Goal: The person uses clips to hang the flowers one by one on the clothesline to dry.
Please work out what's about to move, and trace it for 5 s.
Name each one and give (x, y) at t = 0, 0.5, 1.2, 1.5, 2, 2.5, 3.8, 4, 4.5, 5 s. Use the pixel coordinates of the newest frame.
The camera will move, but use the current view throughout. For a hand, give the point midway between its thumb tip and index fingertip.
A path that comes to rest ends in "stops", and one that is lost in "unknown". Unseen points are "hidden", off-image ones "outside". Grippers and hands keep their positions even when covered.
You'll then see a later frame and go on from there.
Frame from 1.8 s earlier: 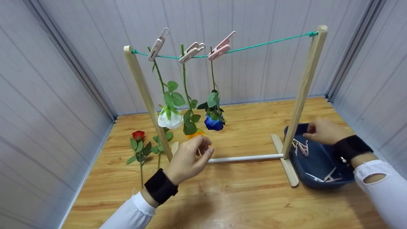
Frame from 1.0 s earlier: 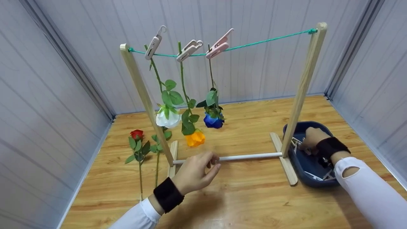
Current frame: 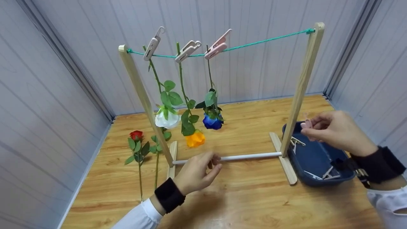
white rose: (158, 146) (158, 146) (158, 146) (158, 146) (158, 146) (158, 146) (158, 146) (158, 146) (154, 142) (149, 137)
pink clothespin: (307, 125) (265, 148) (244, 161) (243, 161) (238, 175) (231, 183) (242, 179) stops
left hand: (219, 162) (226, 161) (242, 170) (240, 171) (229, 180) (222, 186) (157, 176) (157, 177) (154, 168) (141, 146)
right hand: (302, 130) (263, 156) (240, 166) (239, 165) (235, 173) (233, 182) (246, 179) stops

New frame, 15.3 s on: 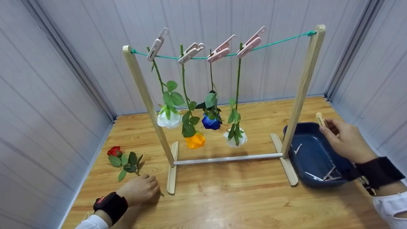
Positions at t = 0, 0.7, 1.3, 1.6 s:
red rose: (129, 165) (147, 162) (176, 172) hidden
pale yellow clothespin: (321, 121) (317, 120) (304, 121) hidden
left hand: (152, 186) (165, 170) (189, 149) unknown
right hand: (319, 124) (315, 121) (303, 123) unknown

